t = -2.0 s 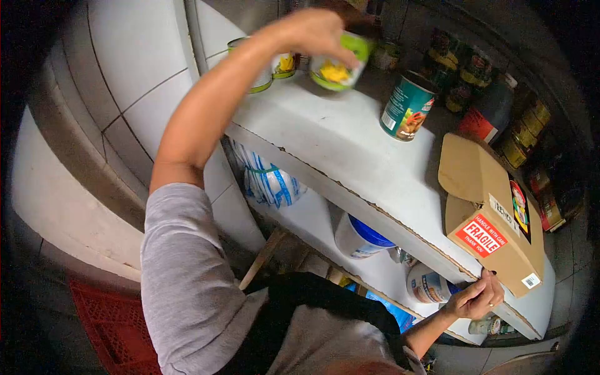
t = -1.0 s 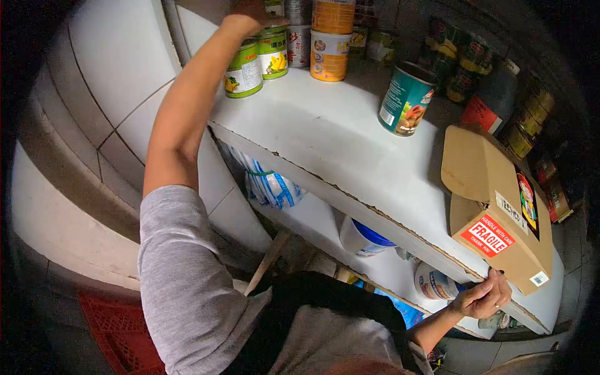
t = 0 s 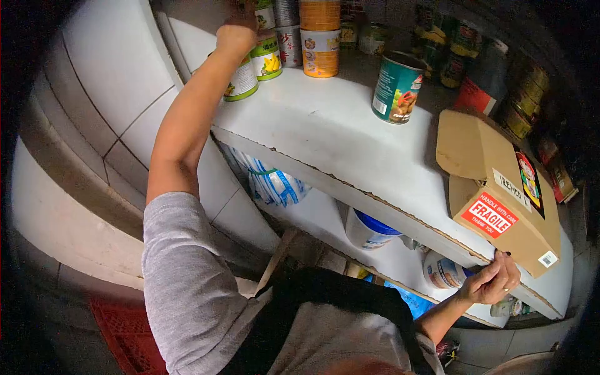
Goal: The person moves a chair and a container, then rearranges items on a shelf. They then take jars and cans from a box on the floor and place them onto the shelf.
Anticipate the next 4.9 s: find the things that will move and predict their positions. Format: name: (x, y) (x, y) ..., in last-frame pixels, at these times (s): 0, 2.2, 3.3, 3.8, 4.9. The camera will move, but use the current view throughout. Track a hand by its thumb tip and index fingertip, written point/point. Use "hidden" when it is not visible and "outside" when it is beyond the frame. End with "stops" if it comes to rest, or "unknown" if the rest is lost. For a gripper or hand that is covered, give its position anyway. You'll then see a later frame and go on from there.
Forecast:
light green baby corn can: (348, 34) hidden (222, 28) stops
light green baby corn can: (373, 38) (373, 38) hidden (374, 42) (216, 93)

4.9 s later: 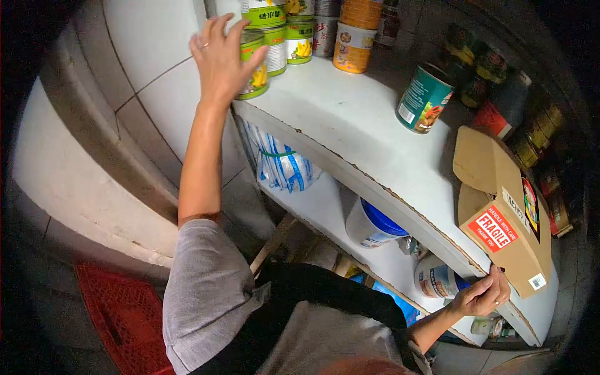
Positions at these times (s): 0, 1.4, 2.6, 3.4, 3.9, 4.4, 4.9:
teal can: (425, 98) (294, 66) (305, 49) stops
cardboard box with fragile sticker: (503, 211) (503, 211) (545, 284) (552, 292) stops
dark sauce jug with red label: (502, 106) (502, 106) (502, 106) (492, 109) (411, 63) (411, 58) (412, 58)
dark green Del Monte corn can: hidden hidden hidden (497, 112) (497, 112) (493, 109) (461, 97)
left hand: (267, 51)/(250, 25) (313, 49)/(313, 23) (525, 285)/(550, 262) (509, 124)/(499, 80) (429, 72)/(412, 64) (425, 70)/(408, 47) (423, 71)/(407, 47)
right hand: (494, 277)/(498, 266) (490, 273)/(493, 267) (534, 300)/(555, 299) (538, 165)/(545, 151) (523, 164)/(531, 142) (496, 104)/(502, 97) (506, 96)/(508, 95)

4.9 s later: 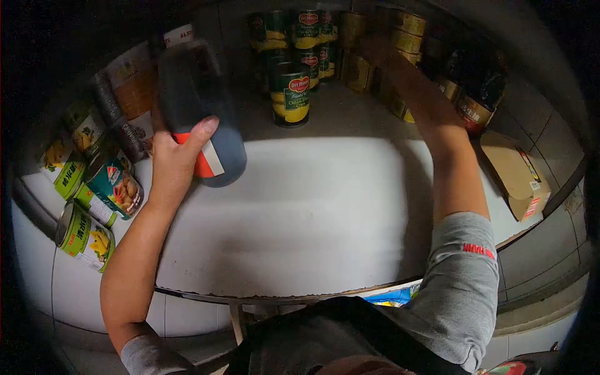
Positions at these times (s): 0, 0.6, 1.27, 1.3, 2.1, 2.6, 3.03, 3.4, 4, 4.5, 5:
dark green Del Monte corn can: (291, 94) (291, 94) (291, 94) (291, 94) (291, 94) (291, 94) (291, 94) (291, 94) (291, 94) (291, 94) (302, 85)
tall yellow can: (358, 71) (383, 82) (383, 82) (383, 82) (383, 82) (383, 82) (383, 82) (383, 82) (377, 91) (363, 82) (369, 74)
left hand: (212, 124)/(188, 103) (211, 125)/(188, 105) (199, 124)/(182, 108) (199, 124)/(182, 109) (209, 125)/(179, 98) (213, 130)/(181, 101) (216, 127)/(181, 92) (213, 128)/(181, 96) stops

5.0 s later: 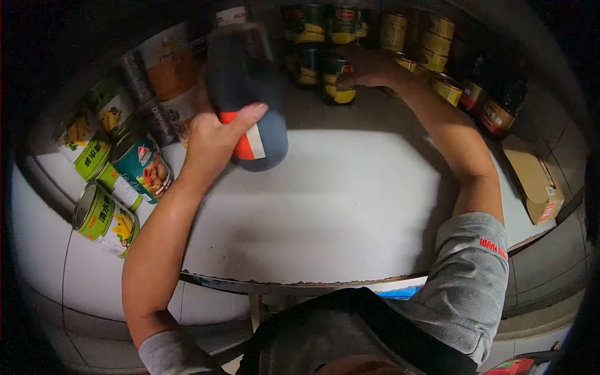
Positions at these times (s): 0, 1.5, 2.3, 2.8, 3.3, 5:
dark sauce jug with red label: (247, 94) (234, 120) (209, 84) (212, 86) (213, 92) hidden
left hand: (260, 111)/(228, 82) (226, 96)/(197, 105) (226, 112)/(186, 93) (229, 110)/(188, 90) (233, 114)/(202, 93) (443, 167)/(402, 113)
right hand: (336, 86)/(330, 51) (486, 200)/(485, 183) (355, 36)/(363, 34) (354, 39)/(363, 35) (352, 43)/(360, 35) (497, 177)/(498, 164)

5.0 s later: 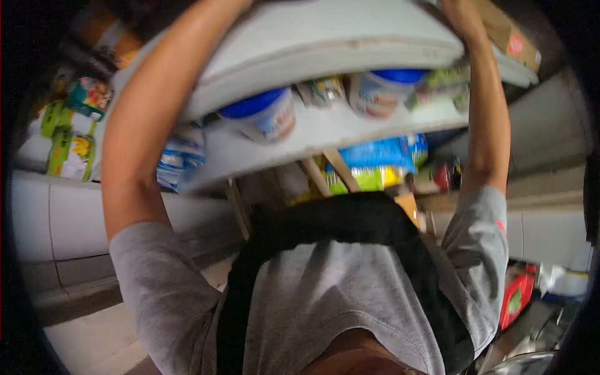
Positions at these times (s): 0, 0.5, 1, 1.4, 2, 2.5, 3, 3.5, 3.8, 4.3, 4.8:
beige plastic stool: (286, 187) (286, 187) (282, 190) (280, 191) (277, 191) (269, 175) (291, 138) (303, 127) (302, 130) (295, 132) (265, 169)

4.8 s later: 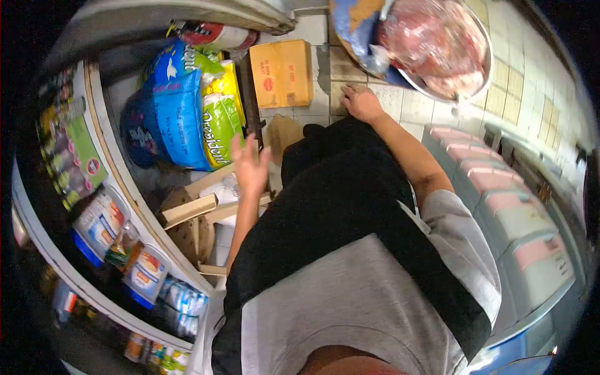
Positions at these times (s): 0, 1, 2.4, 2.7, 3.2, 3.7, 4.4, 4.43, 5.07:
orange-brown Del Monte carton: (281, 74) (275, 79) (281, 81) (271, 91) (271, 90) (273, 96) (265, 105) stops
small jar with red lid and yellow label: hidden hidden hidden (277, 96) (277, 96) (277, 96) (280, 99) (281, 97) (215, 142)
small jar with red lid and yellow label: hidden (295, 69) (295, 69) (295, 69) (295, 69) (295, 69) (294, 81) (295, 80) (227, 81)
left hand: (267, 152)/(250, 137) (304, 96)/(299, 88) (278, 86)/(273, 87) (274, 113)/(261, 100) (276, 115)/(262, 96) (272, 119)/(264, 112) (278, 107)/(275, 96) (279, 107)/(275, 96) (215, 171)/(187, 166)
right hand: (342, 100)/(344, 90) (273, 47)/(275, 43) (295, 61)/(280, 58) (290, 47)/(274, 46) (287, 50)/(276, 39) (300, 58)/(299, 49) (291, 92)/(286, 77) (291, 91)/(286, 78) (211, 102)/(207, 79)

